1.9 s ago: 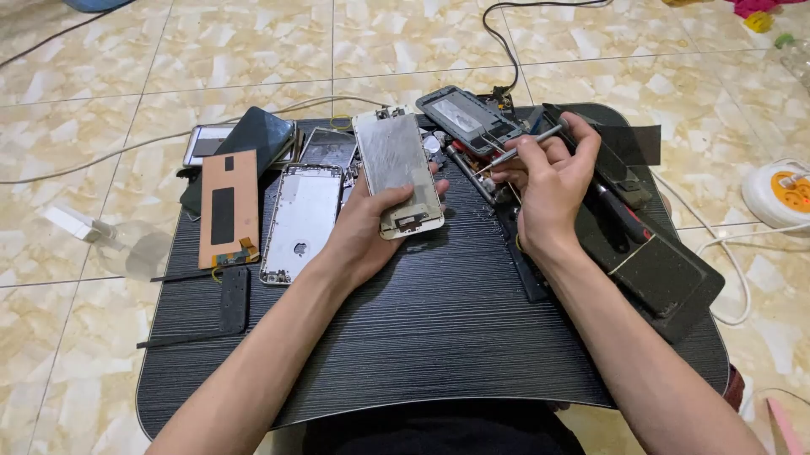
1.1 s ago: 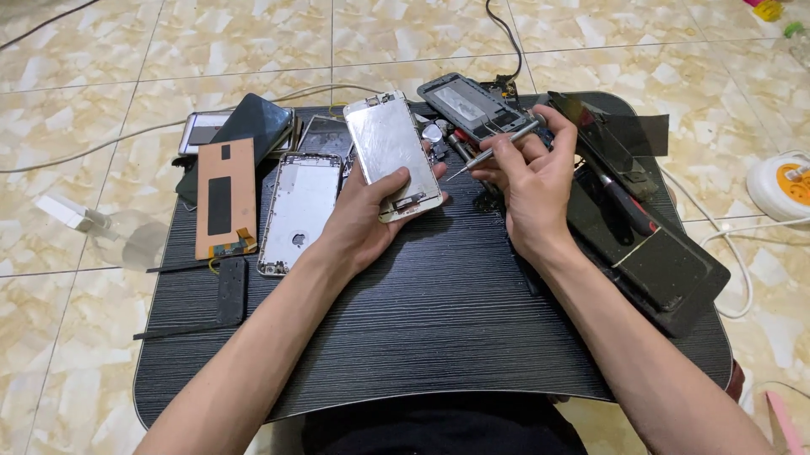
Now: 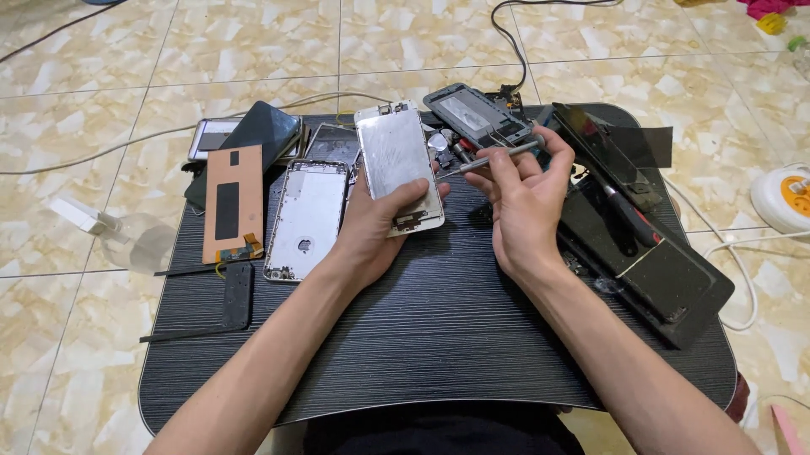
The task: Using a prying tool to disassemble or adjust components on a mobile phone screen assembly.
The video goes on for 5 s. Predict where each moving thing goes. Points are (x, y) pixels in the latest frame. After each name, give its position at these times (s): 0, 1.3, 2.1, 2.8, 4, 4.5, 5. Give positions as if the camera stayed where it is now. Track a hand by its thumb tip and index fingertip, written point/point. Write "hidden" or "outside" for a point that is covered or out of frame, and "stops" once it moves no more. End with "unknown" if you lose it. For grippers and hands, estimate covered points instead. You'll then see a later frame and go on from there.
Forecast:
left hand: (430, 188)/(407, 154) (400, 167)/(391, 148) stops
right hand: (500, 151)/(538, 130) (496, 166)/(528, 147) (494, 167)/(529, 147) (493, 169)/(525, 151) (491, 162)/(532, 143) (490, 168)/(534, 140) (486, 168)/(534, 139)

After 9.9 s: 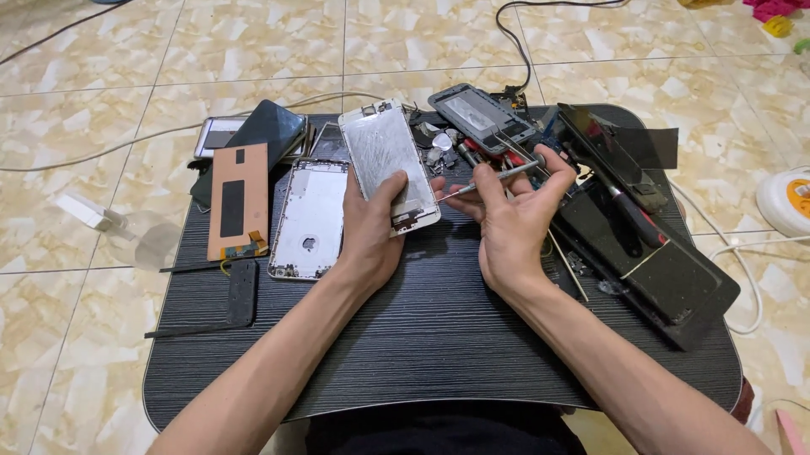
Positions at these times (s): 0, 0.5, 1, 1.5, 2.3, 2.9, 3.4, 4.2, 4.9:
white phone screen assembly with metal backplate: (389, 167) (394, 166) (439, 195) (396, 174) (418, 189) (430, 203) (437, 210) stops
slim silver precision screwdriver: (490, 181) (492, 181) (509, 208) (490, 193) (529, 179) (541, 178) (535, 182) (528, 181) (530, 187)
left hand: (406, 173)/(385, 151) (412, 174)/(391, 152) (428, 216)/(447, 176) (414, 157)/(416, 149) (443, 186)/(418, 172) (447, 210)/(399, 143) (452, 219)/(408, 147) (457, 229)/(413, 154) (458, 224)/(413, 150)
right hand: (486, 167)/(540, 146) (484, 174)/(536, 146) (479, 154)/(488, 136) (454, 195)/(465, 178) (560, 117)/(524, 128) (563, 124)/(564, 112) (550, 133)/(550, 120) (540, 141)/(539, 124) (540, 143)/(540, 125)

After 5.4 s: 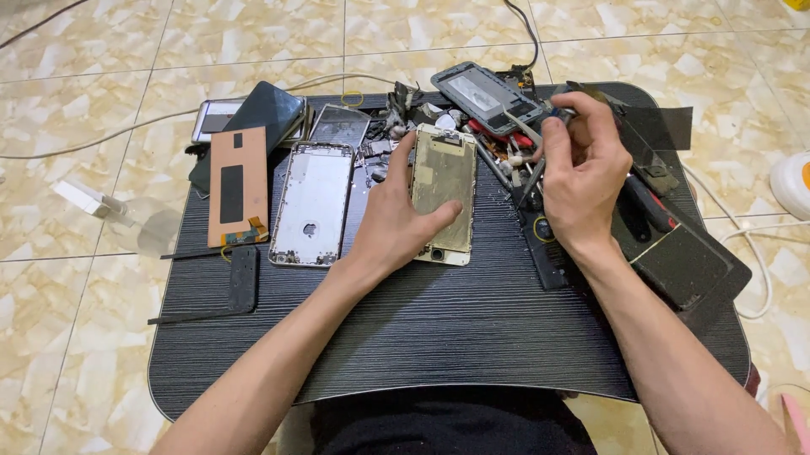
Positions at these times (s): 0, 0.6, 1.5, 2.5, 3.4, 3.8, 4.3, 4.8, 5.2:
slim silver precision screwdriver: (538, 168) (540, 168) (548, 162) (551, 161) (540, 153) stops
left hand: (462, 210)/(415, 132) (460, 213)/(417, 142) (508, 215)/(509, 206) (510, 208)/(507, 201) (498, 188)/(491, 184) (502, 190)/(492, 178) (491, 184)/(490, 178) stops
right hand: (554, 117)/(551, 98) (556, 115)/(554, 95) (576, 110)/(577, 94) (582, 107)/(584, 92) (582, 117)/(587, 108) (582, 118)/(587, 109) (585, 118)/(591, 107) (582, 120)/(587, 110) (582, 122)/(587, 114)

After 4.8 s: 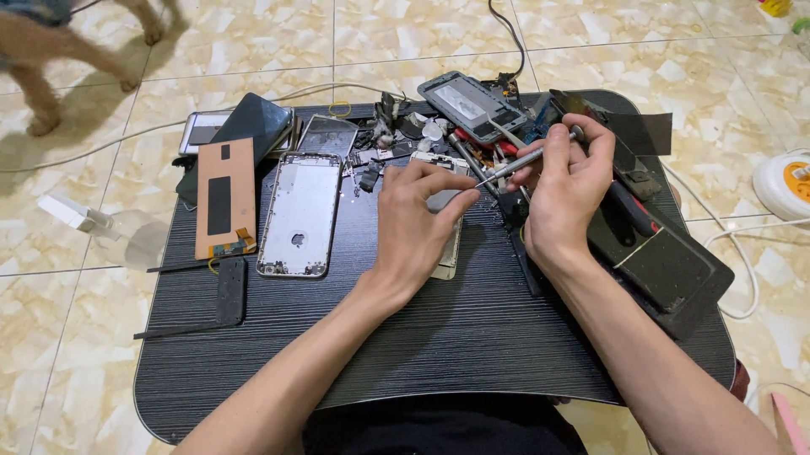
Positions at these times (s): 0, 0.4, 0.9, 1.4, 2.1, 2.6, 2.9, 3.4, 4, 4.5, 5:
left hand: (476, 192)/(474, 184) (477, 194)/(472, 183) (470, 194)/(472, 181) (471, 192)/(473, 173) (472, 194)/(472, 186) (473, 192)/(470, 185) (471, 191)/(470, 185) (465, 187)/(464, 180) (460, 185)/(460, 181) (463, 200)/(420, 153) (434, 188)/(417, 178)
right hand: (561, 128)/(567, 119) (562, 130)/(567, 122) (563, 130)/(568, 122) (561, 131)/(566, 122) (563, 130)/(568, 121) (562, 131)/(567, 121) (562, 130)/(567, 122) (521, 146)/(562, 115) stops

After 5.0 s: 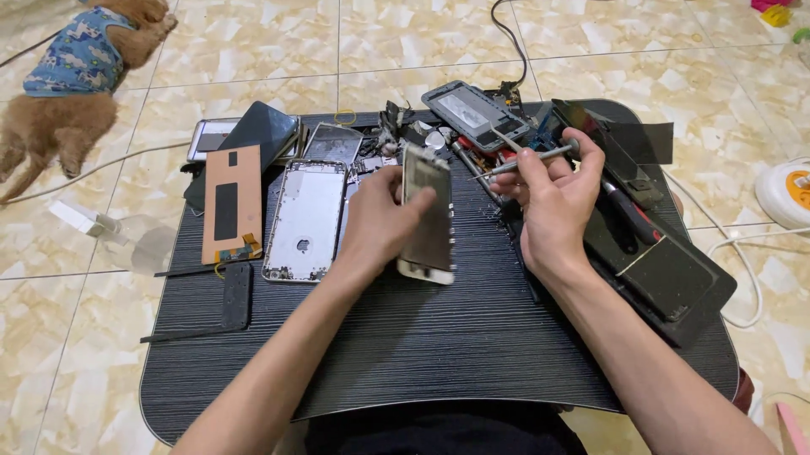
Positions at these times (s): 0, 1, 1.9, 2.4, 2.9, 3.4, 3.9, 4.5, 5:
slim silver precision screwdriver: (524, 162) (510, 158) (510, 158) (509, 159) (509, 157) (512, 159) (509, 161) stops
left hand: (438, 196)/(421, 185) (425, 164)/(425, 152) (432, 176)/(430, 164) (433, 172)/(429, 155) (432, 177)/(428, 160) (440, 175)/(429, 154) (429, 181)/(417, 160) (427, 182)/(417, 165) (424, 187)/(413, 170)
right hand: (527, 153)/(568, 133) (518, 150)/(561, 130) (515, 151)/(556, 130) (513, 152)/(555, 131) (520, 154)/(555, 126) (521, 148)/(552, 127) (510, 146)/(553, 129) (513, 148)/(548, 121) (520, 145)/(547, 123)

